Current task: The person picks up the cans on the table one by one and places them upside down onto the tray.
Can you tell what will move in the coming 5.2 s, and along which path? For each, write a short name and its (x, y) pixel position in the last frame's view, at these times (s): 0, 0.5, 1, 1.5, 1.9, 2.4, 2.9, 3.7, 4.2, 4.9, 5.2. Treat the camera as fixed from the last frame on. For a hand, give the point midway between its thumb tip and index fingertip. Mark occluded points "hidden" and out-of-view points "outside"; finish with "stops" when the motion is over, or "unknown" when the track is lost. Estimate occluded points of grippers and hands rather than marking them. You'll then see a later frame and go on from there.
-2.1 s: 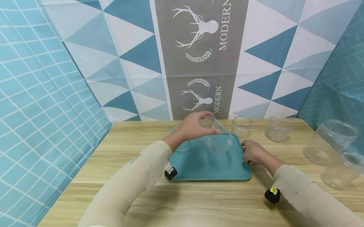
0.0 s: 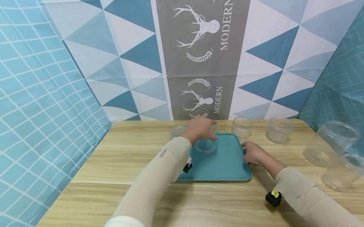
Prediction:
left hand: (214, 131) (214, 131) (216, 129) (221, 131) (230, 140) (237, 150) (238, 154) (241, 149) (239, 147) (241, 143) (239, 140)
right hand: (244, 154) (245, 155) (243, 156) (244, 156) (243, 155) (242, 145) (243, 139) (241, 130) (241, 127) (239, 124) (238, 123)

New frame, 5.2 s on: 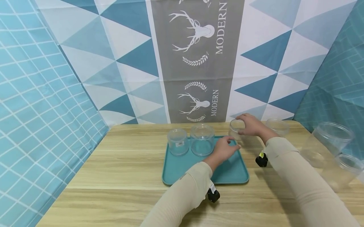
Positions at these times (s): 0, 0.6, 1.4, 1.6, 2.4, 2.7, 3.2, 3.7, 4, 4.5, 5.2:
short clear plastic can: (238, 129) (237, 128) (239, 129) (240, 129) (242, 130) (244, 132) (246, 133) (247, 138) (246, 141) (245, 145) (242, 146)
left hand: (235, 142) (235, 138) (234, 134) (235, 133) (233, 135) (231, 135) (230, 135) (230, 136) (231, 135) (231, 139) (229, 141)
right hand: (235, 125) (231, 124) (233, 126) (233, 126) (236, 127) (238, 128) (241, 130) (242, 136) (241, 139) (240, 143) (236, 147)

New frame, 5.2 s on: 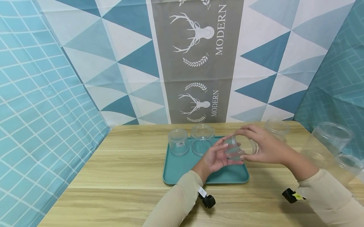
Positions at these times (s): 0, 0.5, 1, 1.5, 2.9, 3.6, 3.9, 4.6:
short clear plastic can: (242, 146) (239, 146) (236, 146) (233, 148) (231, 149) (231, 150) (231, 149) (227, 147)
left hand: (229, 141) (227, 142) (224, 140) (221, 140) (228, 140) (232, 145) stops
right hand: (236, 146) (241, 142) (248, 134) (248, 140) (238, 156) (238, 159) stops

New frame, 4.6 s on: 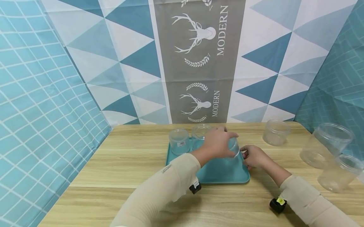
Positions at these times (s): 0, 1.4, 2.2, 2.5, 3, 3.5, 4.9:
left hand: (235, 146) (233, 147) (232, 146) (232, 145) (234, 147) (244, 156) (250, 179)
right hand: (241, 159) (241, 159) (241, 159) (241, 159) (243, 160) (251, 159) (303, 157)

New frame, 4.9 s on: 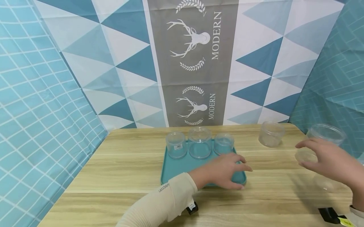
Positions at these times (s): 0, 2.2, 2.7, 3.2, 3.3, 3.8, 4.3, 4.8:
tall slim clear plastic can: (333, 173) hidden hidden hidden (311, 166) (298, 165) (292, 160) (285, 158)
left hand: (246, 181) (274, 201) (277, 201) (278, 193) (277, 191) (274, 180) (266, 167) (257, 158)

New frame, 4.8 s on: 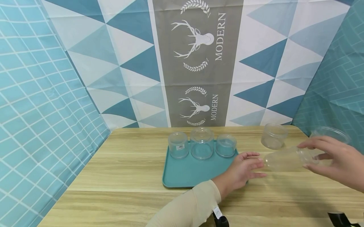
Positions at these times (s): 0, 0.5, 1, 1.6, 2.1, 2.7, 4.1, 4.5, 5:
tall slim clear plastic can: (288, 160) (277, 160) (268, 159) (260, 156) (248, 156) (232, 156) (203, 161) (193, 162) (181, 162)
left hand: (260, 159) (258, 154) (251, 153) (244, 151) (233, 151) (218, 150) (190, 154) (182, 154) (174, 153)
right hand: (302, 159) (289, 162) (278, 160) (282, 150) (275, 145) (260, 147) (245, 165) (243, 167) (241, 169)

